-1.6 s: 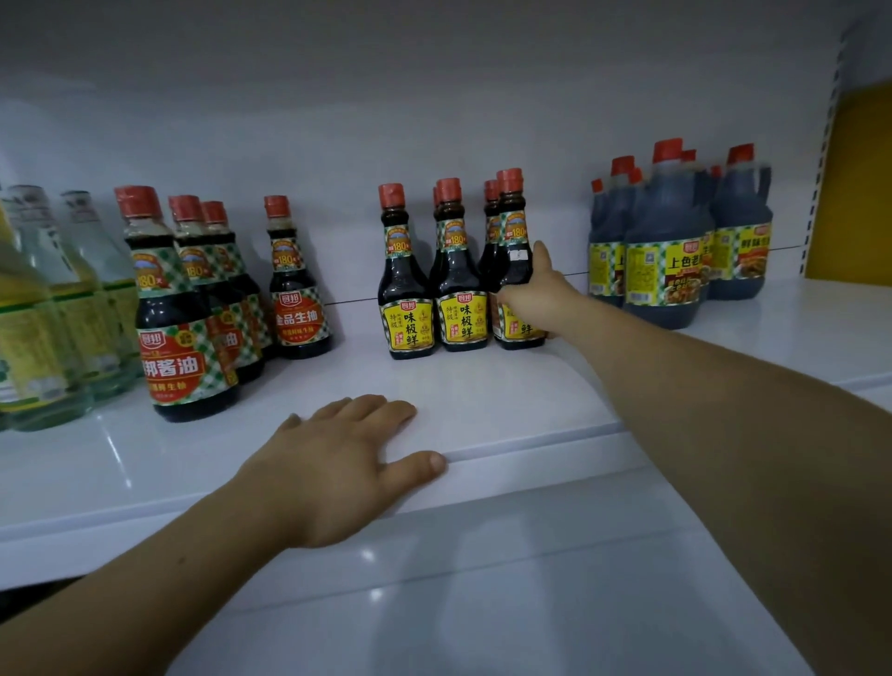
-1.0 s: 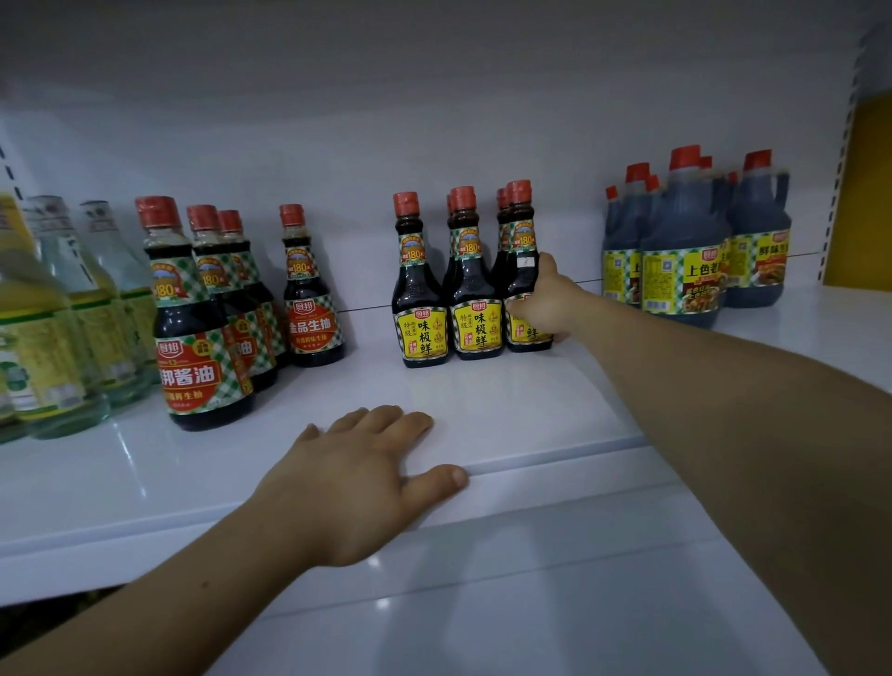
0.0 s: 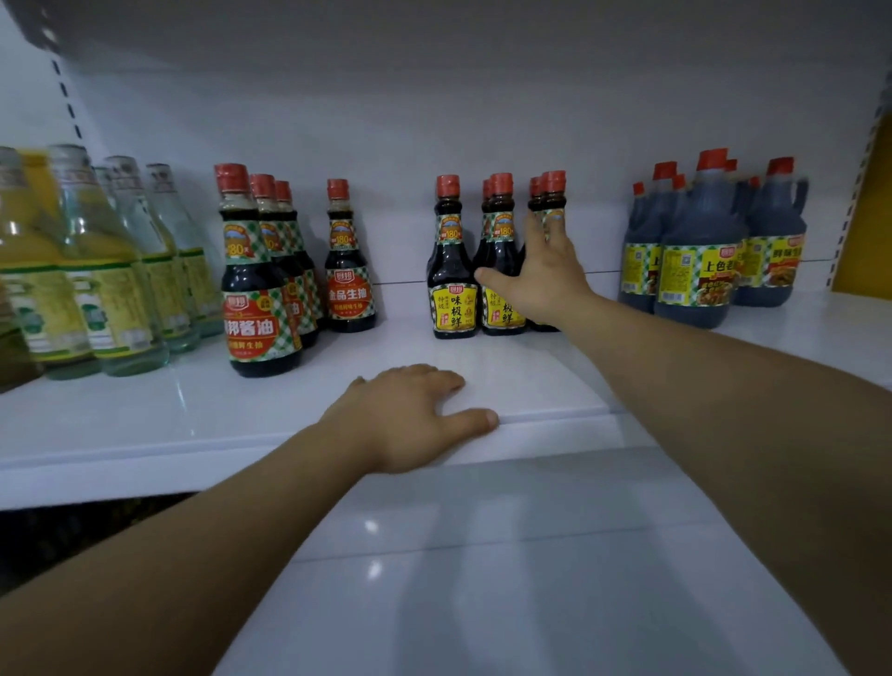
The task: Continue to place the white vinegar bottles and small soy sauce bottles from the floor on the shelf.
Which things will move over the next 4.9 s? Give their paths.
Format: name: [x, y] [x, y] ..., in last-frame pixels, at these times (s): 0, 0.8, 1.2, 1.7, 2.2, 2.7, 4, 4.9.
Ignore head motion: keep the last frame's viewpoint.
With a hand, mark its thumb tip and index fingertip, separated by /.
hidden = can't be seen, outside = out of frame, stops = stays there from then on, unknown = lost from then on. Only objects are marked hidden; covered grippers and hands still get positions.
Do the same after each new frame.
small soy sauce bottle with yellow label: hidden outside outside outside hidden hidden [406, 312] [459, 279]
left hand: [495, 409]/[465, 374] outside outside unknown
right hand: [476, 268]/[531, 209] outside outside outside unknown

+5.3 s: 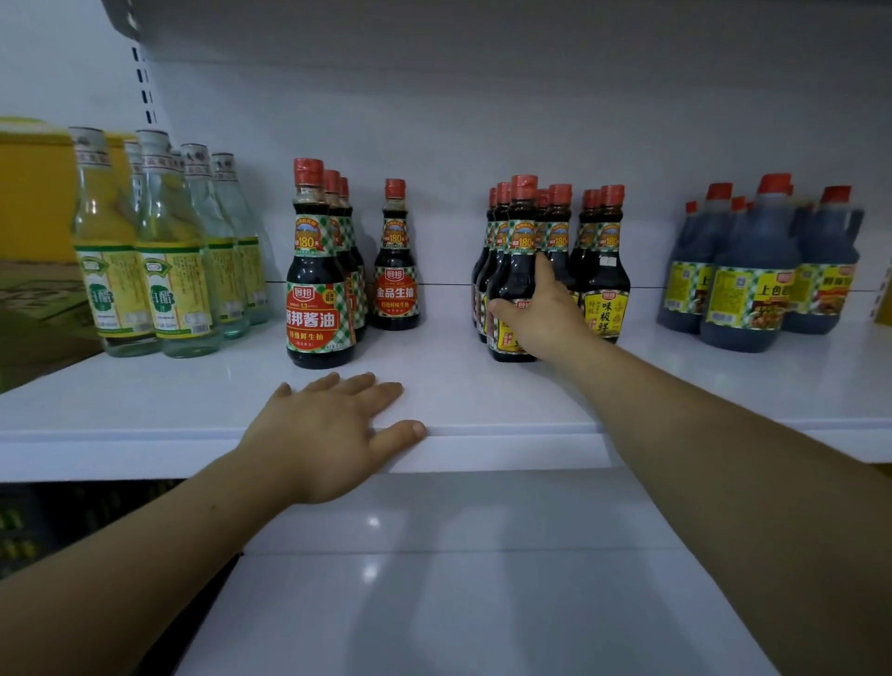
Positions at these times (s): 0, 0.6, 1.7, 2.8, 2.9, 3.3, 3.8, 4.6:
left hand: [415, 423]/[402, 372] [415, 406]/[403, 363] outside unknown
right hand: [490, 299]/[533, 252] [485, 299]/[548, 241] outside outside unknown

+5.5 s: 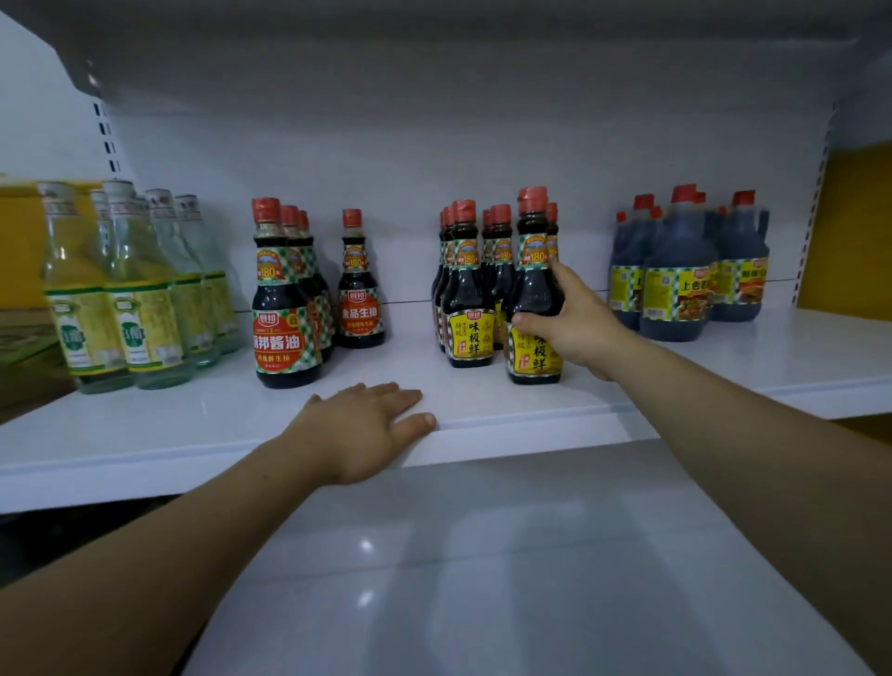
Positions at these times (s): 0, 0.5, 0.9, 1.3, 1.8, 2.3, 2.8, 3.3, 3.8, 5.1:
small soy sauce bottle with yellow label: [534, 298] [522, 292] stops
left hand: [430, 413]/[421, 386] [432, 415]/[423, 382] [432, 414]/[423, 382] [435, 413]/[423, 384] [276, 440]/[249, 384] outside unknown
right hand: [511, 320]/[528, 260] [503, 312]/[521, 262] [495, 306]/[529, 266] [471, 315]/[536, 259] [322, 331]/[376, 268] outside unknown

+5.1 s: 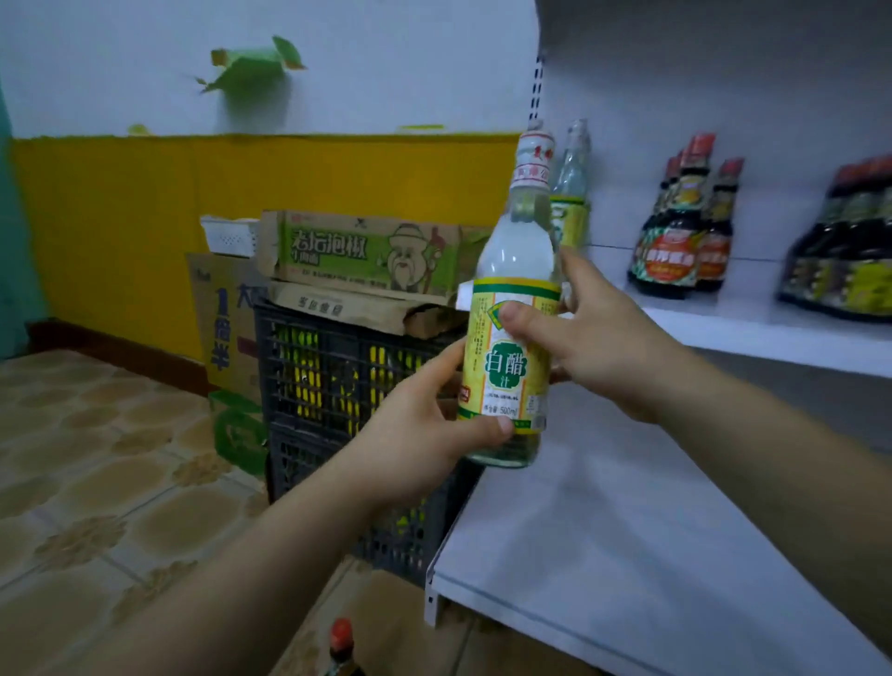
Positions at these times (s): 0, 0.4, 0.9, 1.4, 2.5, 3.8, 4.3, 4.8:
clear white vinegar bottle: [513, 314] [632, 230] [593, 199] [534, 201] [522, 202] hidden hidden hidden
left hand: [506, 426]/[501, 342] [626, 332]/[634, 253] [520, 301]/[490, 265] [515, 301]/[489, 272] [513, 302]/[491, 275] outside/[94, 615] outside outside
right hand: [496, 309]/[515, 249] [622, 229]/[642, 176] [576, 199]/[603, 159] [518, 203]/[561, 164] [506, 205]/[552, 168] [181, 517]/[231, 461] outside outside

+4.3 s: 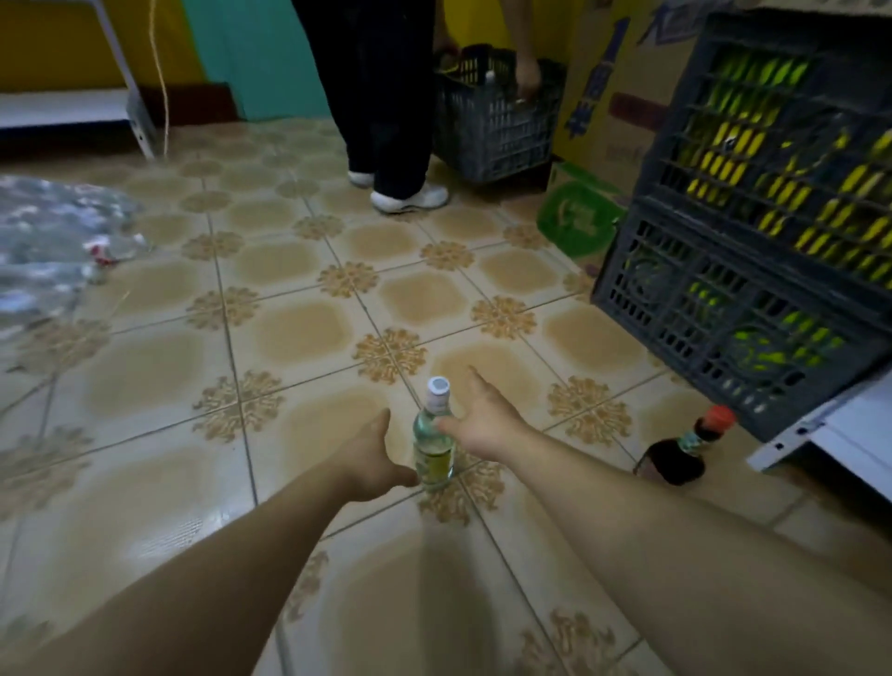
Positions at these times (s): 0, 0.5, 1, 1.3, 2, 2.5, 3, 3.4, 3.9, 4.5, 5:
clear white vinegar bottle: [435, 438] [456, 440] [668, 363] [781, 279] hidden hidden hidden outside outside outside outside
left hand: [422, 474]/[380, 402] [442, 512]/[424, 424] [679, 504]/[656, 373] [789, 445]/[749, 302] unknown
right hand: [428, 416]/[466, 361] [460, 384]/[469, 381] [694, 274]/[697, 236] [841, 258]/[850, 190] unknown

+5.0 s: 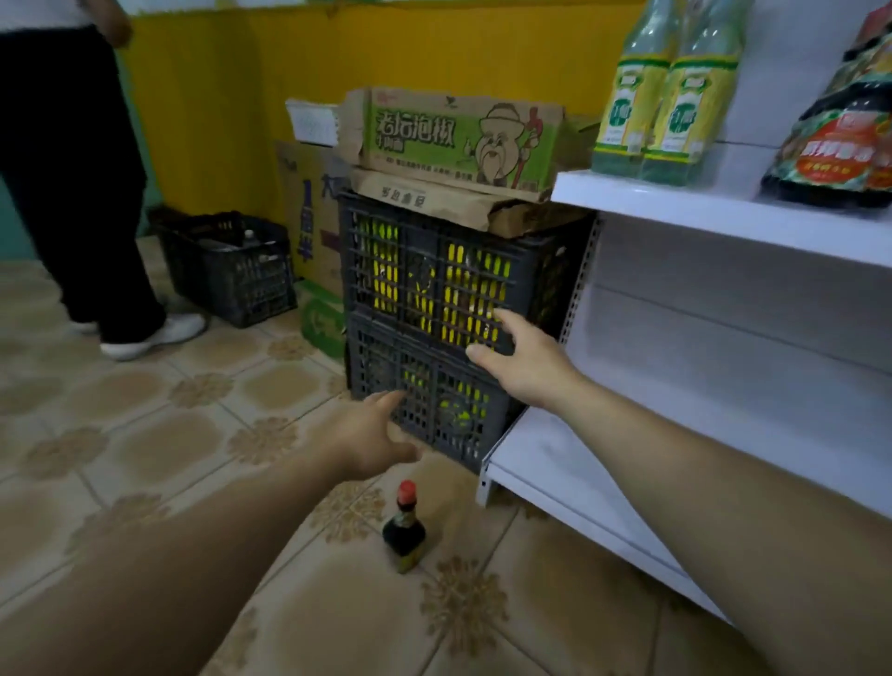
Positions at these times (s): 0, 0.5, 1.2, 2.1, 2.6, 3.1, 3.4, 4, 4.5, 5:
small soy sauce bottle with yellow label: [404, 531] [403, 530] [385, 528] [297, 388] [585, 254] outside outside outside outside outside
left hand: [423, 449]/[401, 384] [382, 567]/[356, 511] [362, 603]/[342, 521] [205, 533]/[196, 415] [575, 366]/[538, 241] outside outside outside outside outside
right hand: [464, 341]/[495, 304] [387, 494]/[418, 456] [376, 460]/[384, 461] [230, 367]/[229, 372] [572, 237]/[602, 150] outside outside outside outside outside

